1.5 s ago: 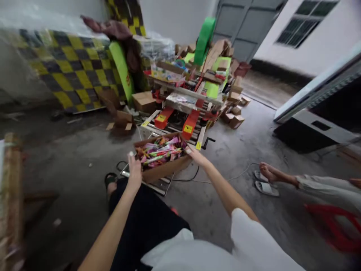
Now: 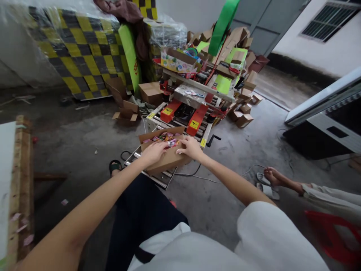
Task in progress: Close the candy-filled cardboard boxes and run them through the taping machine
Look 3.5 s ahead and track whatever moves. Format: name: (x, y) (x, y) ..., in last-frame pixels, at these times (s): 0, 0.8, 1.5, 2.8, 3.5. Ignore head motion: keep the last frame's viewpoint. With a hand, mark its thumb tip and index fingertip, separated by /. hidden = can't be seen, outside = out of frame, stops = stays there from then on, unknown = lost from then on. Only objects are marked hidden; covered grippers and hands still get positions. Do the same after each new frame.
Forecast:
candy-filled cardboard box: (165, 151) (164, 151) (167, 152) (174, 154) (176, 123)
left hand: (165, 151)/(169, 146) (172, 166)/(169, 149) (170, 167)/(171, 158) (170, 152)/(170, 144) (101, 187)/(97, 177)
right hand: (176, 151)/(179, 144) (170, 144)/(169, 147) (164, 153)/(160, 144) (171, 156)/(176, 142) (166, 125)/(173, 116)

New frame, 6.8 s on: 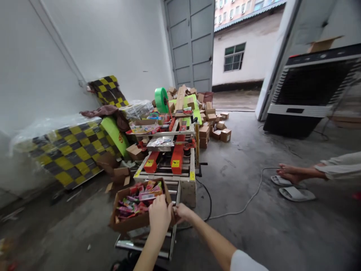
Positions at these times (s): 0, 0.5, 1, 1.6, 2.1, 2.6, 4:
left hand: (168, 202)/(166, 199) (118, 206)/(115, 203) (137, 212)/(141, 208) (139, 217)/(142, 210) (139, 209)/(138, 208) (147, 206)/(151, 195) unknown
right hand: (168, 206)/(174, 209) (167, 198)/(166, 186) (162, 221)/(156, 203) (158, 230)/(150, 212) (157, 208)/(158, 203) (154, 205)/(155, 208) (154, 198)/(156, 179)

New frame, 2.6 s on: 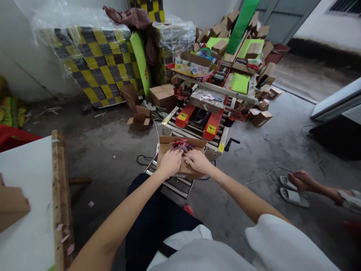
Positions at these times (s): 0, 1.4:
candy-filled cardboard box: (182, 157) (185, 168)
right hand: (185, 159)/(184, 161) (185, 153)/(193, 137)

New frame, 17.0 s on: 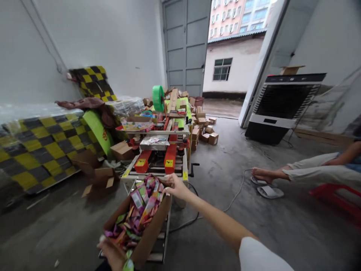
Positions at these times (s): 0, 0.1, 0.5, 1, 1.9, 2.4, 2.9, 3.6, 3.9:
candy-filled cardboard box: (138, 218) (139, 220) (136, 222) (139, 223) (142, 212) (150, 205) stops
right hand: (162, 192)/(164, 183) (160, 195)/(159, 182) (154, 212)/(155, 209) (151, 209)/(153, 205) (149, 202)/(148, 189) (149, 198)/(148, 184) (145, 205)/(141, 187) (145, 216)/(144, 218) (146, 200)/(142, 202)

